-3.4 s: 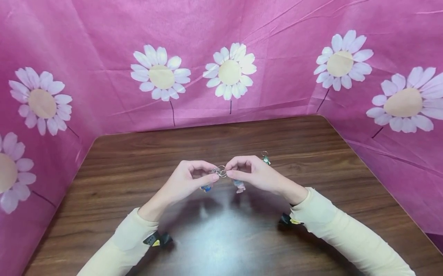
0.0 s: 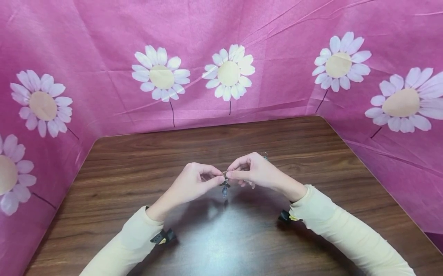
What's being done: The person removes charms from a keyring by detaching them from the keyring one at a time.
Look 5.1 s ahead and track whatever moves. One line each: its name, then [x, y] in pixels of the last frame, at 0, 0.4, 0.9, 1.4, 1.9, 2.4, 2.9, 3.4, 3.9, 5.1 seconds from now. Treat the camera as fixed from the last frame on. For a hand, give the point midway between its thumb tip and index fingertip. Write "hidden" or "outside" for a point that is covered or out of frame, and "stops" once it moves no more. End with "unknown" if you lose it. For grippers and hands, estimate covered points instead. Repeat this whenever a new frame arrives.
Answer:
silver key on metal keyring: [225, 179] [221, 170] [222, 171] [222, 181] [220, 173] [220, 172] [219, 177] [216, 176] [218, 181] [219, 185]
pink and grey figure charm: [249, 184] [244, 181] [245, 182] [247, 186] [246, 183] [246, 181] [249, 185] [249, 184] [250, 186] [262, 169]
blue figure charm: [225, 192] [223, 186] [222, 187] [219, 197] [222, 189] [216, 189] [215, 194] [211, 194] [213, 199] [213, 203]
left hand: [228, 180] [228, 175] [227, 176] [227, 187] [228, 181] [226, 179] [227, 187] [223, 184] [225, 190] [224, 194]
right hand: [231, 176] [228, 170] [228, 171] [229, 180] [229, 171] [230, 171] [231, 179] [231, 176] [230, 180] [257, 154]

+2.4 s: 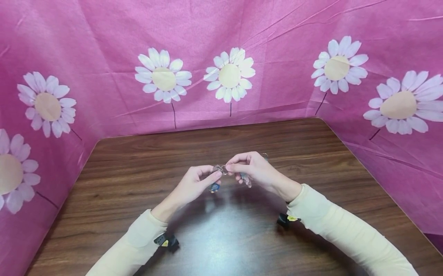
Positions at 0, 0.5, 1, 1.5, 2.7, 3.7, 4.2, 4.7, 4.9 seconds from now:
silver key on metal keyring: [219, 170] [219, 176] [216, 174] [218, 179] [219, 184] [220, 184] [222, 180] stops
pink and grey figure charm: [246, 179] [248, 183] [248, 183] [249, 184] [261, 168] [283, 163] stops
blue figure charm: [215, 187] [215, 192] [211, 192] [213, 197] [213, 201] [219, 201] [222, 197] stops
left hand: [226, 178] [226, 185] [223, 182] [224, 188] [224, 192] [225, 192] [227, 188] stops
right hand: [230, 170] [231, 177] [230, 174] [230, 178] [257, 153] [283, 150] stops

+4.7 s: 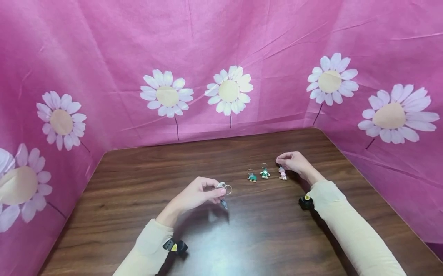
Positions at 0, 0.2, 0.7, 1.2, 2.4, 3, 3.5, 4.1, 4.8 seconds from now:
silver key on metal keyring: [224, 188] [224, 188] [221, 187] [225, 186] [221, 175] [218, 174] [219, 176] [221, 178] [223, 181]
blue figure charm: [224, 204] [224, 205] [221, 203] [226, 203] [230, 195] [234, 198] [240, 194] hidden hidden
left hand: [229, 195] [230, 197] [226, 195] [231, 193] [230, 183] [227, 182] [226, 184] [229, 189] [230, 189]
right hand: [282, 161] [282, 161] [282, 162] [283, 161] [230, 193] [233, 196] [229, 189] [232, 186] [233, 183]

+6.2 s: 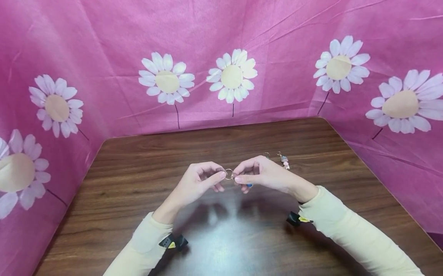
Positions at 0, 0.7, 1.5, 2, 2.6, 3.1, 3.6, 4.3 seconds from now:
silver key on metal keyring: [228, 174] [227, 180] [228, 178] [228, 184] [226, 181] [230, 177] [228, 177] [231, 190]
left hand: [230, 176] [230, 183] [232, 180] [232, 185] [232, 184] [233, 183] [232, 181] [232, 197]

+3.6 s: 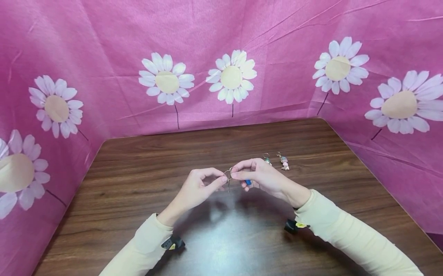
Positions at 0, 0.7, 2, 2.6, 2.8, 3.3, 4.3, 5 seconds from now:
silver key on metal keyring: [228, 177] [230, 191] [225, 188] [224, 198] [225, 199] [226, 182] [224, 193] [226, 185]
blue figure charm: [248, 182] [248, 180] [248, 191] [248, 196] [248, 196] [247, 183] [245, 191] [246, 184]
left hand: [232, 182] [231, 197] [231, 185] [230, 196] [231, 198] [230, 186] stops
right hand: [236, 177] [237, 189] [233, 190] [233, 197] [233, 197] [234, 179] [231, 189] [233, 179]

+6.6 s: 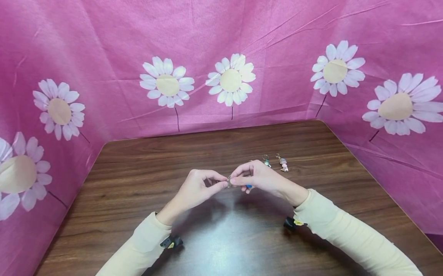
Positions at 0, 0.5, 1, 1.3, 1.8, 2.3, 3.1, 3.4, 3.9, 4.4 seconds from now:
silver key on metal keyring: [226, 182] [226, 182] [226, 181] [226, 181] [228, 185] [227, 181] [230, 192] [229, 190] [216, 179] [211, 175]
blue figure charm: [248, 186] [249, 188] [249, 187] [249, 186] [248, 186] [247, 185] [247, 186] [245, 183] [246, 173] [240, 172]
left hand: [233, 185] [231, 186] [231, 184] [231, 184] [230, 187] [232, 186] [229, 197] [231, 192] [221, 177] [214, 173]
right hand: [234, 184] [234, 185] [235, 184] [235, 182] [234, 182] [233, 181] [234, 183] [238, 177] [245, 163] [235, 163]

